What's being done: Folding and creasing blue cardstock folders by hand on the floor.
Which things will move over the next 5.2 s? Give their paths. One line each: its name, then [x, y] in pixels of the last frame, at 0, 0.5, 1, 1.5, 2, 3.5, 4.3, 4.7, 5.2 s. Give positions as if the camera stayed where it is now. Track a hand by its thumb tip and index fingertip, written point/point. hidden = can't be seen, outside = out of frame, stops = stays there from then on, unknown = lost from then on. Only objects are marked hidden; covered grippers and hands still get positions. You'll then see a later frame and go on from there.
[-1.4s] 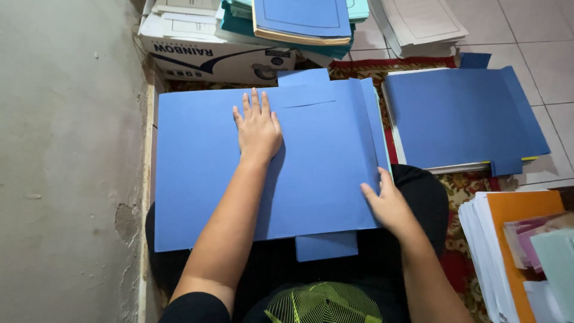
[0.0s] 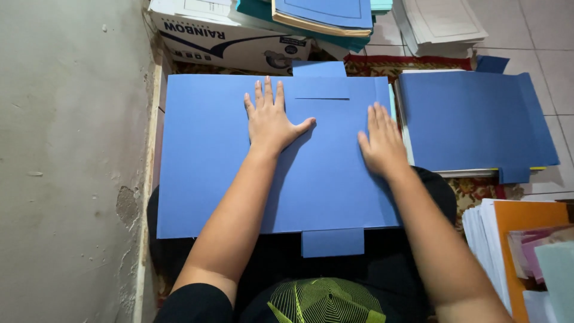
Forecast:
left hand: [313, 122]/[280, 84] [313, 120]/[280, 85] [313, 120]/[280, 85] [313, 119]/[280, 85] [311, 121]/[280, 86] [314, 118]/[281, 83] [314, 119]/[281, 83] [305, 114]/[292, 90] [303, 99]/[291, 81]
right hand: [358, 134]/[370, 109] [365, 147]/[371, 122] [363, 130]/[369, 106] [363, 137]/[369, 112] [364, 149]/[373, 124] [354, 225]/[359, 247] [312, 238]/[308, 196] [307, 189]/[311, 153] [329, 123]/[351, 106]

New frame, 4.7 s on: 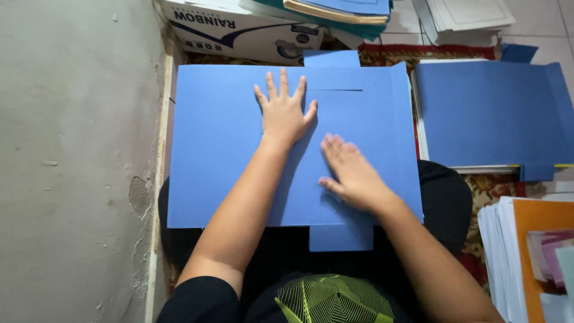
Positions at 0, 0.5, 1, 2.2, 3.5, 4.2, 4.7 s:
left hand: [316, 105]/[304, 80] [315, 89]/[303, 70] [320, 91]/[301, 71] [296, 72]/[295, 67] [292, 75]/[294, 71] [322, 103]/[319, 83] [312, 102]/[302, 77]
right hand: [317, 182]/[322, 145] [341, 114]/[365, 96] [352, 91]/[362, 78] [309, 75]/[319, 78] [366, 83]/[379, 65] [370, 158]/[385, 133] [356, 136]/[377, 110]

